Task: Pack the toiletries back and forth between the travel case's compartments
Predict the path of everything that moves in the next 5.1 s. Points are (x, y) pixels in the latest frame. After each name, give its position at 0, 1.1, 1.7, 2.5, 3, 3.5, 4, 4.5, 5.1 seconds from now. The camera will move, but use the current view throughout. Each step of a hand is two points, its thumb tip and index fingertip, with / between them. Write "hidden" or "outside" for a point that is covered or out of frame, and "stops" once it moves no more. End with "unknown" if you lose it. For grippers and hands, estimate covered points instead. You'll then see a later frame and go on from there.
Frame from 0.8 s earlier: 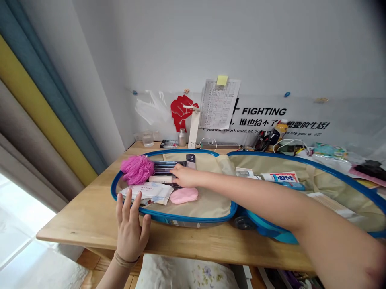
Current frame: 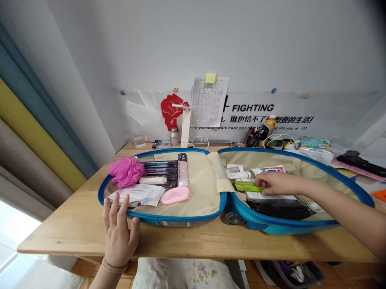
slim green stick: (250, 189) (157, 169) (154, 177) (158, 178) stops
slim green stick: (244, 183) hidden hidden (245, 184) (245, 174) (163, 167) (151, 174) (161, 175) (161, 175)
right hand: (264, 192)/(260, 189) (166, 168)/(162, 168) (162, 172)/(160, 175) (258, 186)/(250, 185) (258, 179)/(257, 180) (174, 165)/(168, 165) (161, 175)/(156, 173) (173, 161)/(169, 161) (262, 183)/(258, 183)

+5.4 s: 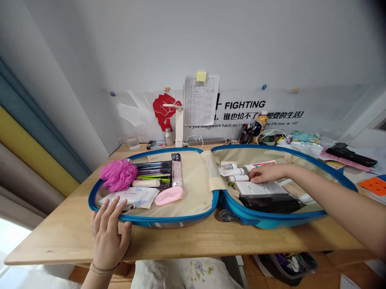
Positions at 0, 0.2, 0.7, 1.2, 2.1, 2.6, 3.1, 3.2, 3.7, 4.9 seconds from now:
green and pink toothbrush: (232, 184) (233, 184) (244, 173) (158, 166) (149, 174) (155, 175) stops
long white carton: (261, 189) (261, 189) (261, 189) (261, 189) (261, 189) (261, 189) (257, 190) (257, 190) (258, 151) (142, 159)
right hand: (252, 183)/(253, 184) (252, 183)/(255, 186) (254, 169)/(259, 172) (166, 164)/(166, 166) (156, 175)/(151, 176) (246, 168)/(237, 163) (280, 196)/(255, 184) (279, 197)/(255, 184) (275, 155)/(260, 143) (152, 163)/(148, 153)

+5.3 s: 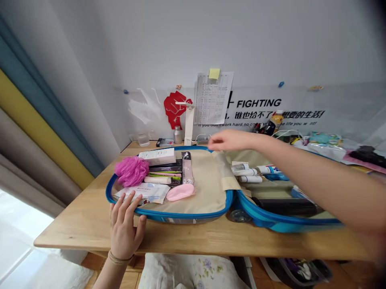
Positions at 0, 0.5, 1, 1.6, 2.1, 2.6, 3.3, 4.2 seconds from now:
black cylindrical bottle: (286, 207) (278, 206) (226, 170) (152, 199) (160, 202) stops
left hand: (142, 211)/(141, 194) (142, 211)/(140, 194) (143, 212)/(133, 193) (150, 214)/(141, 193) (154, 206)/(159, 190) (149, 208)/(156, 190) stops
right hand: (209, 147)/(210, 151) (295, 212)/(277, 204) (241, 182)/(228, 160) (163, 204)/(159, 190) (218, 159)/(211, 158) (271, 171)/(266, 168) (251, 176)/(237, 165) (248, 157)/(246, 157)

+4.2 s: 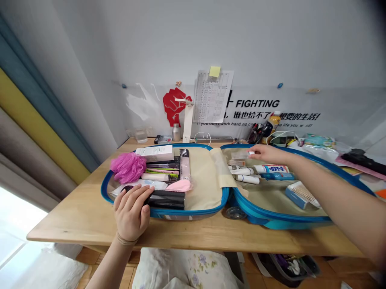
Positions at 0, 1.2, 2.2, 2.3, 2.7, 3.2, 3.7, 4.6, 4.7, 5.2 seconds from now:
small grey tube with white cap: (242, 153) (156, 165) stops
red, white and blue toothpaste tube: (272, 169) (272, 169) (276, 157) (277, 157) (195, 167) (160, 186) stops
white tube with black-ringed cap: (247, 179) (247, 179) (247, 179) (247, 179) (247, 179) (247, 179) (247, 179) (239, 144) (220, 138) (151, 173)
right hand: (245, 156)/(243, 156) (168, 163)/(164, 162) unknown

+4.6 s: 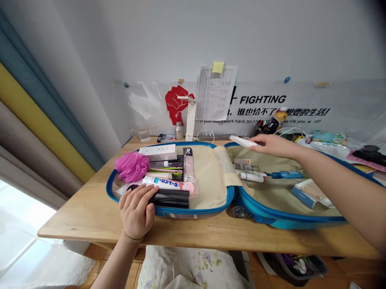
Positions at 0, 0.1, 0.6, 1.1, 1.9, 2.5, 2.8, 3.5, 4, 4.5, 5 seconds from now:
white tube with black-ringed cap: (244, 142) (225, 136) (155, 172) stops
white tube with black-ringed cap: (251, 177) (251, 177) (251, 177) (251, 177) (246, 150) (159, 160) (159, 165) stops
small white and orange box: (242, 161) (242, 161) (242, 161) (242, 161) (242, 161) (242, 161) (242, 161) (242, 161) (242, 160) (222, 145) (189, 177)
right hand: (248, 148)/(244, 147) (230, 143)/(227, 141) (160, 175)/(157, 170) (211, 143)/(207, 145) (248, 154)/(248, 151) (160, 161)/(159, 158) (164, 161)/(159, 163) (250, 175)/(244, 170) (241, 162)/(240, 160) (226, 146)/(223, 147) (191, 175)/(190, 177)

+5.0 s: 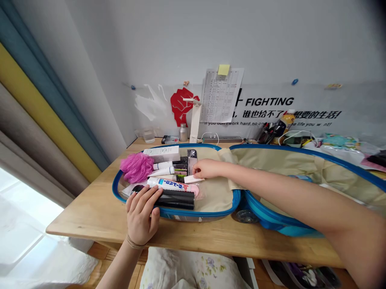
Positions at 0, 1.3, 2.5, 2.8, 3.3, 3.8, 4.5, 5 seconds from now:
small floral Lux bottle: hidden (252, 161) (161, 183) stops
small white and green bottle: (256, 177) (256, 177) (256, 177) (256, 177) (251, 174) (251, 144) (159, 173) (162, 173)
right hand: (195, 177)/(195, 179) (254, 168)/(253, 165) (167, 186)/(164, 179) (201, 143)/(197, 145) (258, 183)/(251, 178) (253, 151)/(253, 149) (165, 174)/(157, 169) (203, 137)/(195, 138)

